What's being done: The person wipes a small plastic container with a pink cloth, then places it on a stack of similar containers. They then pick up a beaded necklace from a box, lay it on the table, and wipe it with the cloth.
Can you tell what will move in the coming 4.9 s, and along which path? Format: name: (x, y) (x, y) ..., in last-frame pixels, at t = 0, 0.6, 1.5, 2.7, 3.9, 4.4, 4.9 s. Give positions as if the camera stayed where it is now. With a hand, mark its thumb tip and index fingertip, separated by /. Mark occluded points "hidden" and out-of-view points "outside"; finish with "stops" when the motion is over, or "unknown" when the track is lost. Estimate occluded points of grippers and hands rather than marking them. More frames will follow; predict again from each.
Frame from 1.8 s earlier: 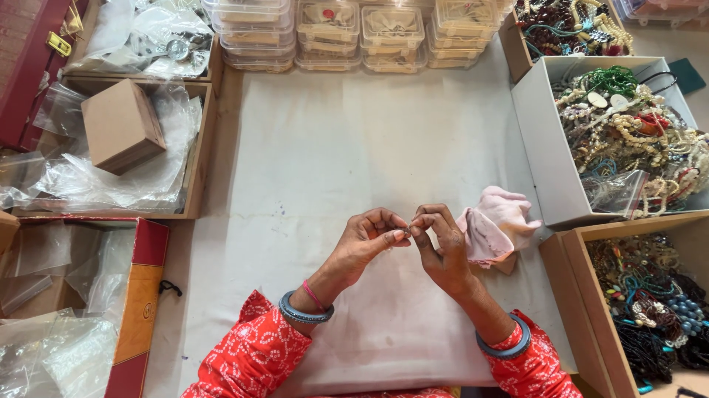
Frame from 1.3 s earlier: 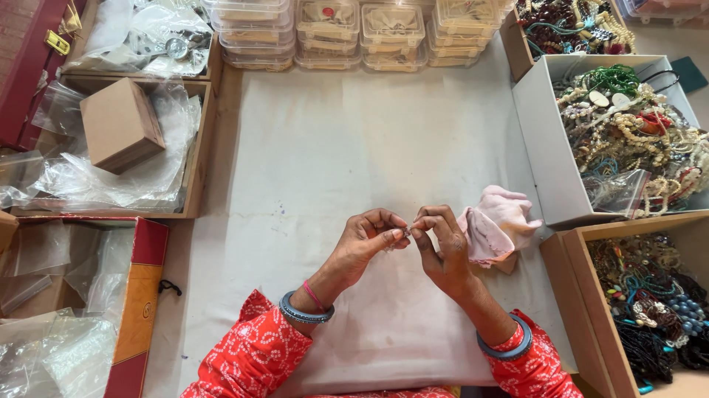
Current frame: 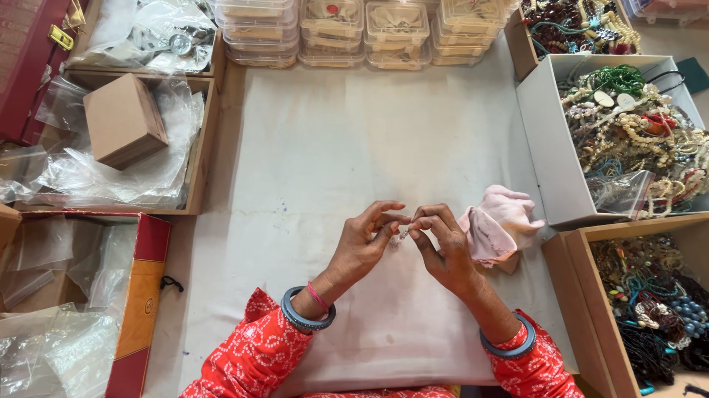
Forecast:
thin multicolored beaded necklace: (402, 232) (369, 219) stops
left hand: (394, 225)/(401, 208) (399, 236)/(413, 197) (395, 238)/(408, 189) (392, 234)/(397, 181) (405, 237)/(399, 235) (403, 236)/(407, 231) (406, 233)/(407, 235)

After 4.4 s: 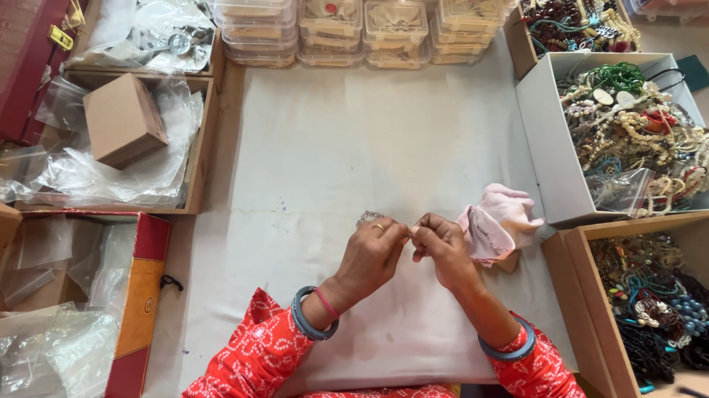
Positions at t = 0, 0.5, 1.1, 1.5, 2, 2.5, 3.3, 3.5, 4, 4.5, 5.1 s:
thin multicolored beaded necklace: (369, 218) (371, 218) (372, 218) (373, 215) (371, 216) (374, 214) (394, 202) (384, 190) stops
pink cloth: (498, 224) (498, 224) (498, 224) (498, 224) (498, 224) (498, 224) (498, 224) (498, 224) (473, 234) (453, 189) (473, 169)
left hand: (402, 238)/(406, 232) (405, 235)/(406, 237) (403, 238)/(404, 245) (400, 237)/(398, 236) (397, 235)/(397, 233) (400, 232)/(396, 233) (348, 205)/(350, 192) (338, 194)/(336, 186) (327, 201)/(329, 186) (345, 224)/(344, 206) (338, 216)/(344, 207)
right hand: (417, 229)/(415, 238) (418, 232)/(416, 222) (413, 238)/(413, 231) (412, 237)/(415, 235) (410, 235)/(410, 241) (412, 236)/(397, 221) (458, 182)/(458, 177) (436, 173)/(437, 169) (469, 209)/(475, 180) (452, 196)/(453, 176) (473, 180)/(471, 160)

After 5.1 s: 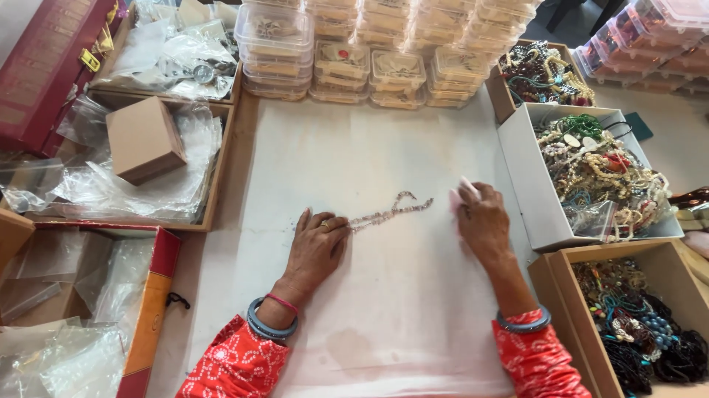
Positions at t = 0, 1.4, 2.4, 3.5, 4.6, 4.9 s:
thin multicolored beaded necklace: (388, 214) (385, 215) (418, 187) (389, 210) (385, 221) (387, 221)
pink cloth: (465, 197) (473, 204) (479, 200) (358, 218) (475, 201) (506, 217)
left hand: (344, 238)/(348, 230) (345, 233)/(341, 232) (420, 188)/(426, 178) (361, 267)/(351, 242) (347, 253)/(350, 243) (347, 252)/(352, 241)
right hand: (464, 207)/(461, 189) (469, 205)/(468, 188) (460, 207)/(461, 189) (362, 237)/(350, 211) (469, 214)/(469, 201) (458, 222)/(461, 202)

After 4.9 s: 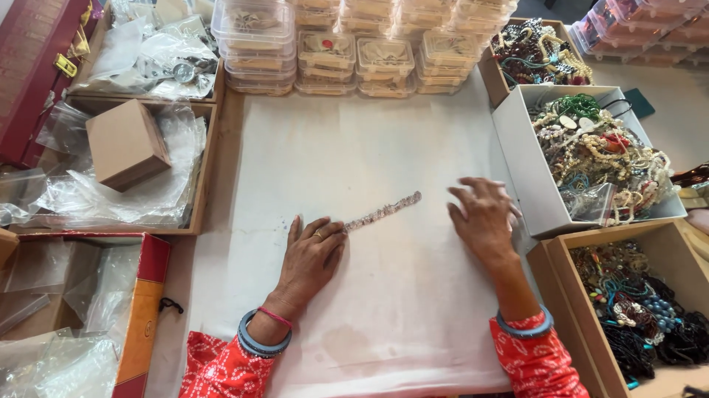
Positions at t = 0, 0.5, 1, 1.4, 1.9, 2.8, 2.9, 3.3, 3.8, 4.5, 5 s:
thin multicolored beaded necklace: (380, 213) (378, 211) (402, 208) (402, 208) (409, 205) (398, 208) (400, 209) (383, 213) (405, 203) (404, 207) (431, 197)
pink cloth: (504, 208) (504, 208) (504, 208) (482, 200) (370, 213) (447, 194) (455, 193) (394, 210) (361, 214) (483, 185) (491, 188)
left hand: (339, 247)/(344, 236) (336, 248)/(341, 234) (341, 245)/(341, 219) (360, 246)/(361, 212) (355, 246)/(355, 226) (353, 242)/(353, 223) (353, 242)/(353, 224) (352, 240)/(352, 222) (349, 241)/(349, 228) (349, 219)/(346, 217) (430, 195)/(435, 182)
right hand: (453, 211)/(455, 190) (450, 209)/(444, 203) (456, 212)/(455, 201) (472, 216)/(476, 195) (371, 239)/(363, 215) (436, 211)/(439, 194) (449, 208)/(453, 193) (396, 232)/(392, 216) (367, 241)/(356, 222) (471, 197)/(475, 181) (471, 198)/(474, 184)

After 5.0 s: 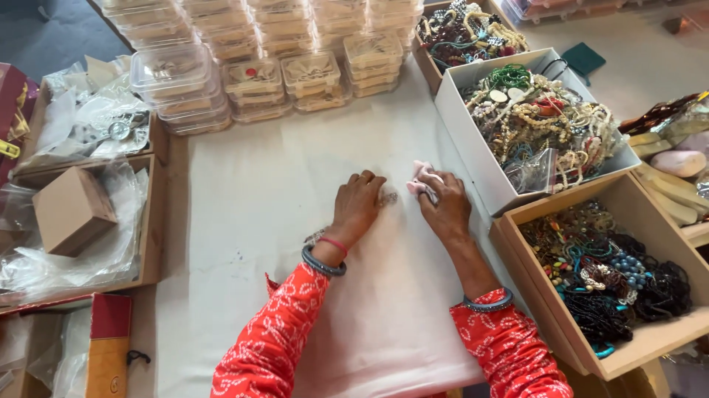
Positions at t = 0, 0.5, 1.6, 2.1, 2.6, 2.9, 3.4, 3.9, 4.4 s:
thin multicolored beaded necklace: (382, 199) (390, 197) (392, 198) (369, 197) (336, 195) (334, 197) (309, 231) (314, 228) (308, 236)
pink cloth: (422, 181) (421, 180) (423, 183) (422, 182) (421, 185) (419, 185) (324, 219) (352, 192) (314, 226)
left hand: (381, 197)/(383, 183) (378, 191)/(383, 185) (393, 208)/(388, 193) (381, 202)/(385, 196) (342, 162)/(347, 155) (294, 230)/(295, 225) (290, 276)/(287, 258) (285, 274)/(284, 265) (284, 272)/(282, 265)
right hand: (422, 192)/(421, 177) (421, 192)/(419, 177) (421, 194)/(420, 180) (419, 194)/(419, 179) (418, 194)/(419, 181) (418, 195)/(417, 182) (342, 238)/(324, 219) (352, 205)/(351, 190) (321, 244)/(312, 223)

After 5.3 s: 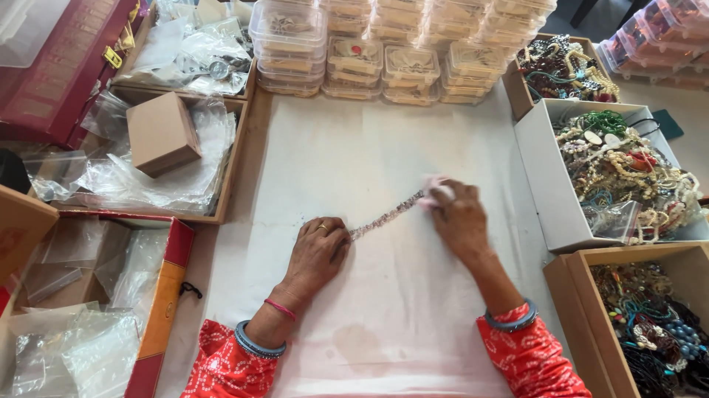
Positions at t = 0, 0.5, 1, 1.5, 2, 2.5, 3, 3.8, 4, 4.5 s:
thin multicolored beaded necklace: (387, 217) (386, 216) (398, 209) (403, 206) (427, 182) (389, 217) (385, 218) (388, 216) (414, 206) (385, 216)
pink cloth: (434, 192) (442, 195) (465, 196) (466, 197) (466, 196) (451, 196) (417, 202) (426, 198) (370, 215) (409, 203)
left hand: (345, 246)/(346, 239) (342, 245)/(340, 236) (386, 228)/(382, 216) (380, 218)/(388, 210) (411, 181)/(411, 168) (367, 251)/(369, 216) (362, 245)/(365, 227) (359, 242)/(365, 227) stops
right hand: (430, 207)/(431, 191) (431, 213)/(433, 196) (465, 211)/(463, 192) (463, 211)/(464, 194) (464, 210)/(463, 193) (454, 212)/(451, 192) (417, 217)/(414, 200) (427, 216)/(424, 197) (376, 242)/(367, 220) (411, 223)/(405, 202)

